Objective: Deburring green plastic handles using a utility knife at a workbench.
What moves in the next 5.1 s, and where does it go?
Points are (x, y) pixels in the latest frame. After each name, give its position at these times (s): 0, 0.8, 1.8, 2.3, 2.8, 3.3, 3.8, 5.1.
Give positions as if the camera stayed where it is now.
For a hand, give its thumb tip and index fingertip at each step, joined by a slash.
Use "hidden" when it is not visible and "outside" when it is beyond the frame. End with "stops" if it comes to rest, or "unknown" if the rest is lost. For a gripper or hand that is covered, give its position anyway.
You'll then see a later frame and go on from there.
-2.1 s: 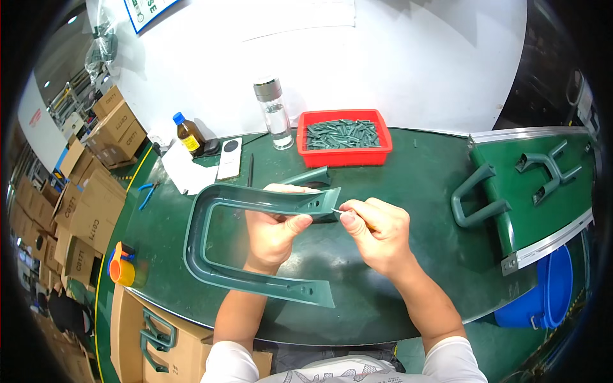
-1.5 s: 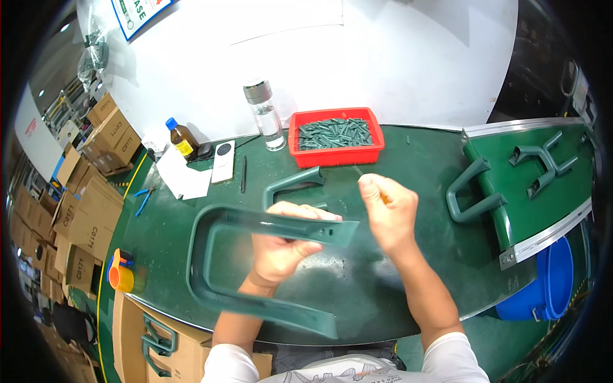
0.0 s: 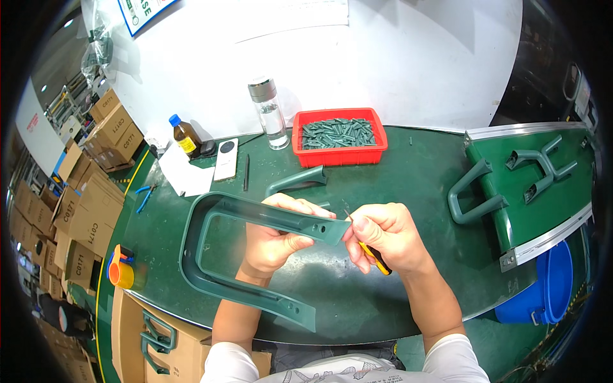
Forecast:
yellow utility knife: (370, 250) hidden (358, 239) (359, 242) (404, 236) (444, 229) (367, 245) (339, 213)
green U-shaped plastic handle: (253, 253) (223, 241) outside (167, 371) (154, 353) (154, 357) (153, 362) (153, 362)
green U-shaped plastic handle: (475, 194) (475, 194) (475, 194) (475, 194) (475, 194) (460, 196) (316, 197) (287, 195)
left hand: (313, 242)/(309, 214) (301, 206)/(291, 186) (162, 380)/(160, 373) (194, 376)/(186, 370) (157, 353)/(153, 348) (207, 285)/(209, 283) (273, 194)/(287, 190) (281, 204)/(270, 202)
right hand: (357, 218)/(346, 241) (344, 275)/(344, 281) (334, 206)/(331, 215) (339, 204)/(330, 209) (360, 266)/(360, 254) (434, 229)/(445, 217) (361, 231)/(342, 215) (319, 207)/(322, 221)

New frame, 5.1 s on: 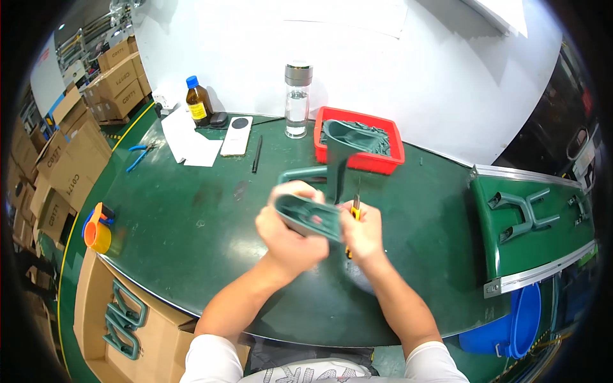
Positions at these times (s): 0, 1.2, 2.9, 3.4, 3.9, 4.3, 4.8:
yellow utility knife: (355, 214) (366, 235) (369, 221) (362, 228) (364, 225) (373, 211) (360, 230)
green U-shaped plastic handle: (328, 187) (342, 174) (290, 139) (295, 140) (307, 146) (333, 162) (316, 148)
left hand: (319, 194)/(309, 190) (316, 196)/(321, 178) (323, 220)/(310, 180) (318, 225)/(307, 181) (323, 233)/(315, 189) (338, 255)/(337, 213) (329, 234)/(324, 195)
right hand: (336, 205)/(336, 219) (342, 229)/(325, 220) (356, 222)/(355, 218) (347, 229)/(349, 228) (347, 228)/(354, 225) (354, 208)/(356, 206) (362, 221)/(344, 233)

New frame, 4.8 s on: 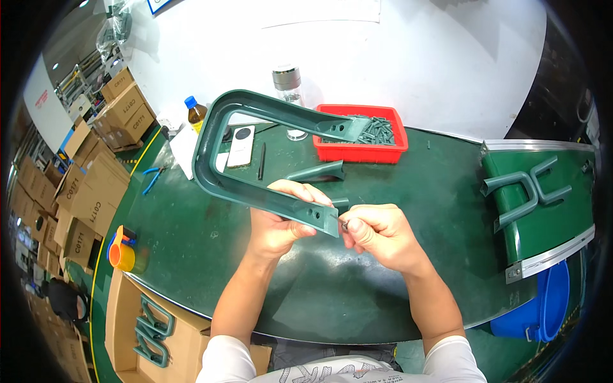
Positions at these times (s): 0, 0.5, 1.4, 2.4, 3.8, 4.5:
yellow utility knife: (351, 227) (351, 235) (360, 219) (361, 216) (377, 214) (359, 219)
green U-shaped plastic handle: (268, 158) (266, 158) hidden (275, 163) (262, 242) (250, 239)
right hand: (350, 218)/(337, 231) (339, 235)/(351, 252) (341, 222)/(348, 205) (342, 221)/(350, 204) (350, 210)/(348, 196) (340, 218)/(346, 217)

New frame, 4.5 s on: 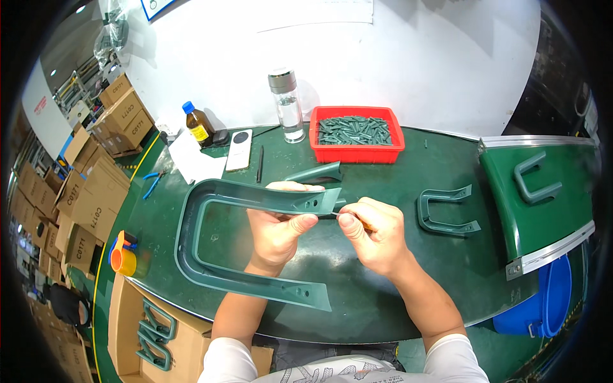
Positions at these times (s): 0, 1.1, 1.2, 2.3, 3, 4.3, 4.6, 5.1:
yellow utility knife: (356, 219) (374, 247) (374, 247) (372, 246) (361, 236) (344, 233) (397, 229) (369, 224)
green U-shaped plastic handle: (249, 241) (259, 246) (259, 246) (238, 181) (135, 363) (151, 370) stops
green U-shaped plastic handle: (312, 183) (312, 183) (312, 183) (312, 183) (312, 183) (304, 225) (316, 204) (303, 183)
left hand: (316, 219)/(303, 188) (320, 242)/(312, 205) (320, 242)/(312, 205) (294, 181)/(287, 173) (146, 377)/(146, 381) (220, 286)/(213, 270) (333, 240)/(316, 217) (248, 191)/(287, 186)
right hand: (337, 218)/(343, 217) (356, 216)/(351, 243) (356, 216)/(352, 243) (373, 196)/(359, 214) (349, 200)/(344, 216) (330, 246)/(326, 224) (373, 213)/(369, 194) (339, 222)/(349, 183)

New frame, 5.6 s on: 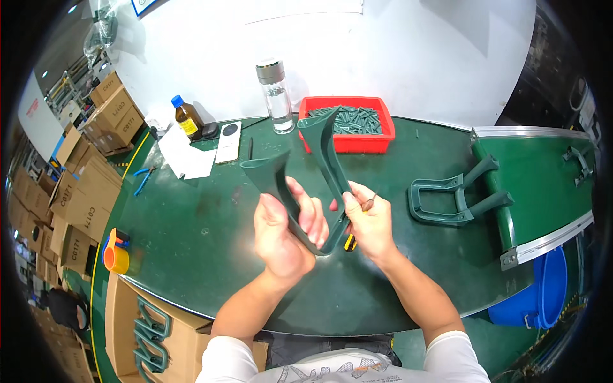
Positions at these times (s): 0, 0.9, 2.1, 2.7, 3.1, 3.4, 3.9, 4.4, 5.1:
yellow utility knife: (358, 225) (356, 231) hidden (388, 215) (390, 212) (390, 213) (393, 211) (393, 209) (366, 212)
green U-shaped plastic handle: (303, 187) (295, 176) (243, 161) (284, 146) (296, 145) (287, 144) (301, 148) (289, 230) (323, 240)
left hand: (254, 191)/(298, 188) (277, 197)/(296, 182) (313, 195)/(287, 170) (328, 221)/(317, 187) (327, 222)/(321, 189) (328, 224)/(319, 188) (331, 226)/(323, 194) (319, 189)/(336, 171) (327, 209)/(317, 176)
right hand: (344, 194)/(338, 184) (332, 208)/(335, 225) (358, 198)/(354, 188) (348, 212)/(359, 208) (351, 207)/(360, 203) (349, 210)/(359, 209) (352, 210)/(363, 204) (363, 203)/(361, 199) (352, 209)/(359, 208)

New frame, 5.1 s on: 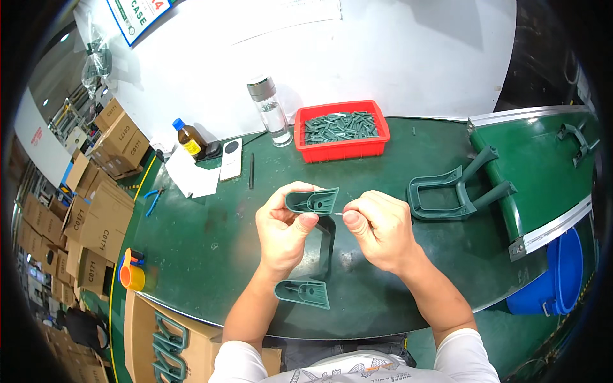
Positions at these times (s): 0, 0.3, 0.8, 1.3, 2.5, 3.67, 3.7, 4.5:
yellow utility knife: (356, 216) (355, 217) (363, 208) (387, 177) (367, 235) (363, 199) (362, 198) (346, 204)
green U-shaped plastic handle: (314, 247) (316, 247) (322, 251) (330, 271) (302, 236) (256, 184) (253, 188) (247, 220)
left hand: (316, 217)/(307, 186) (318, 218)/(308, 187) (325, 223)/(319, 193) (333, 234)/(328, 203) (303, 206)/(287, 181) (299, 188)/(294, 173) (298, 188)/(292, 173) (304, 199)/(284, 178)
right hand: (341, 215)/(351, 213) (338, 217)/(352, 217) (346, 204)/(359, 210) (376, 162)/(385, 187) (339, 239)/(333, 243) (348, 193)/(348, 194) (348, 194)/(347, 195) (340, 204)/(344, 203)

